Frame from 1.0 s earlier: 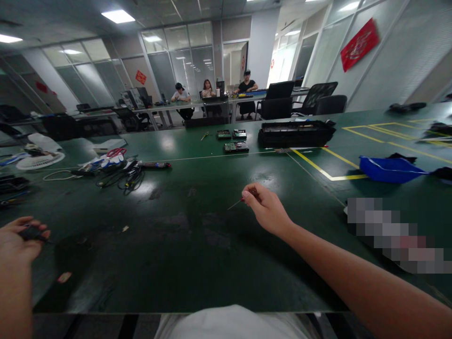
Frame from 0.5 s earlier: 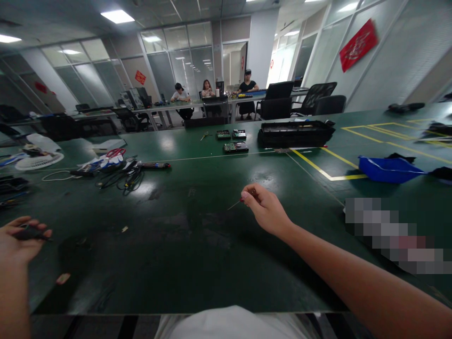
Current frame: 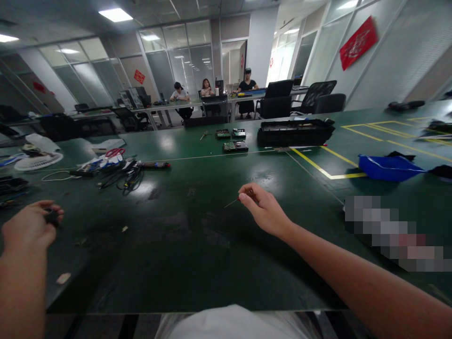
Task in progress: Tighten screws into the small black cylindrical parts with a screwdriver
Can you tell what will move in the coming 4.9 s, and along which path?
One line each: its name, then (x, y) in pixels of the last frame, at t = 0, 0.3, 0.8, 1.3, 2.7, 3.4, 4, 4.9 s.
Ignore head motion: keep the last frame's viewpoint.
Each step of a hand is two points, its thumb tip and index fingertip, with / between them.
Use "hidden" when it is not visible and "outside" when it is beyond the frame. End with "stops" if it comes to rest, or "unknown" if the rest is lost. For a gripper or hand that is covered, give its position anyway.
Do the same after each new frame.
small red-handled screwdriver: (239, 198) (238, 200) (249, 193) (244, 194) (244, 200) (243, 201) (242, 195) (245, 197)
black cylindrical connector with metal rim: (52, 218) (134, 186) (218, 196) (220, 203) (221, 205) (221, 206) (218, 203) (221, 206)
left hand: (53, 214)/(48, 205) (132, 180)/(134, 173) (227, 206)/(228, 192) (227, 211)/(228, 199) stops
right hand: (240, 194)/(238, 196) (239, 199)/(237, 198) (256, 188)/(251, 184) (249, 189)/(247, 189) (246, 190)/(242, 198) (245, 197)/(237, 186) (246, 191)/(246, 192) (244, 187)/(249, 199)

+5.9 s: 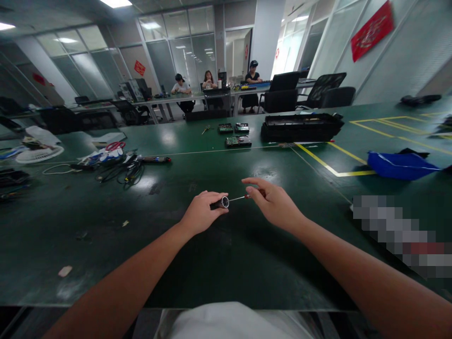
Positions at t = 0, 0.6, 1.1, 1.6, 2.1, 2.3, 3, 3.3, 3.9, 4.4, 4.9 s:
small red-handled screwdriver: (246, 196) (246, 197) (245, 197) (246, 196) (253, 190) (251, 190) (246, 193) (247, 196) (246, 196) (243, 193) (250, 187)
right hand: (247, 188)/(241, 182) (247, 190)/(239, 181) (249, 190)/(240, 184) (249, 191)/(246, 187) (256, 176)/(257, 184) (255, 178)/(253, 185) (246, 188)/(247, 192) (248, 186)/(243, 193) (248, 191)/(241, 179) (246, 191)/(247, 189) (256, 177)/(254, 183)

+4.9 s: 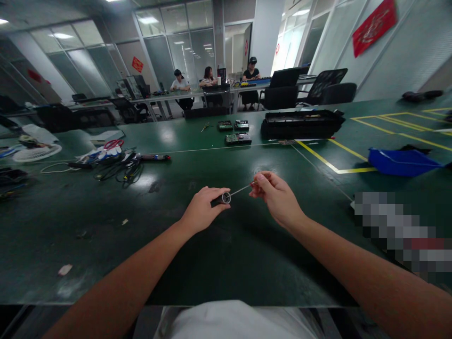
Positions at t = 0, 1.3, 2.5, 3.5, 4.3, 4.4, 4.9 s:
small red-handled screwdriver: (251, 185) (248, 195) (252, 186) (247, 193) (246, 194) (246, 194) (250, 188)
right hand: (257, 175)/(255, 180) (252, 186)/(244, 180) (258, 174)/(255, 181) (249, 189)/(244, 186) (250, 191)/(243, 176) (250, 190)/(244, 176) (255, 176)/(252, 184)

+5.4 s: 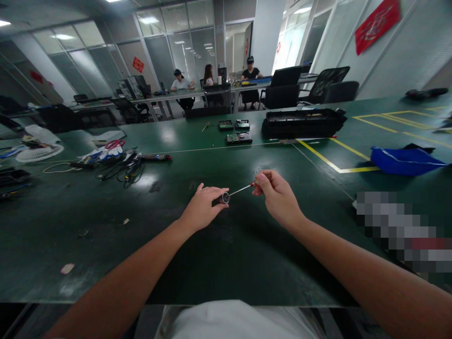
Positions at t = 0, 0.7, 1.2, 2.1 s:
left hand: (226, 205)/(230, 190) (228, 209)/(232, 193) (226, 201)/(227, 185) (238, 206)/(235, 201)
right hand: (257, 175)/(254, 181) (251, 183)/(249, 187) (254, 180)/(253, 184) (256, 180)/(253, 182)

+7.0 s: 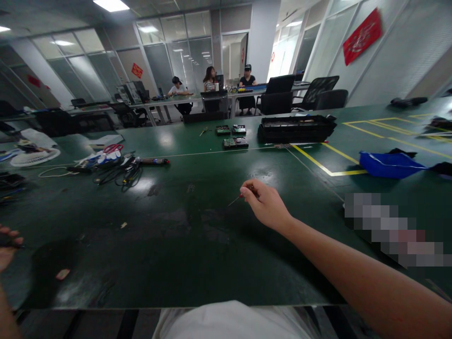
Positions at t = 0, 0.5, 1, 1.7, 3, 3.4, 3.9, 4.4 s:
small red-handled screwdriver: (241, 195) (240, 196) (242, 193) (255, 187) (248, 189) (246, 192) (246, 195) (246, 196)
black cylindrical connector with metal rim: hidden hidden (80, 201) (229, 202) (225, 199) stops
right hand: (242, 189)/(241, 193) (241, 189)/(240, 193) (243, 188)/(242, 190) (262, 180)/(258, 180) (249, 183)/(250, 184) (250, 190)/(248, 188) (254, 190)/(245, 185) (251, 193)/(242, 183)

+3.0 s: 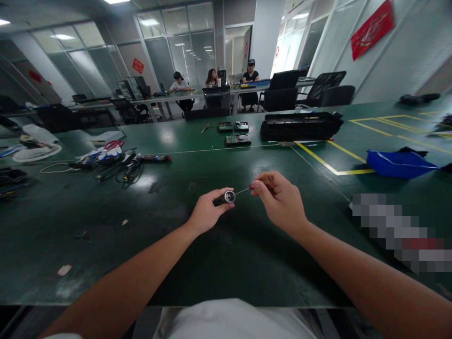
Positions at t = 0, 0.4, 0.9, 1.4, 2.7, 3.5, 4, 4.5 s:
right hand: (253, 182)/(254, 182) (253, 189)/(251, 186) (257, 188)/(249, 183) (254, 191)/(245, 182) (260, 172)/(257, 180) (247, 186)/(258, 194) (247, 195)/(243, 191) (250, 191)/(243, 180)

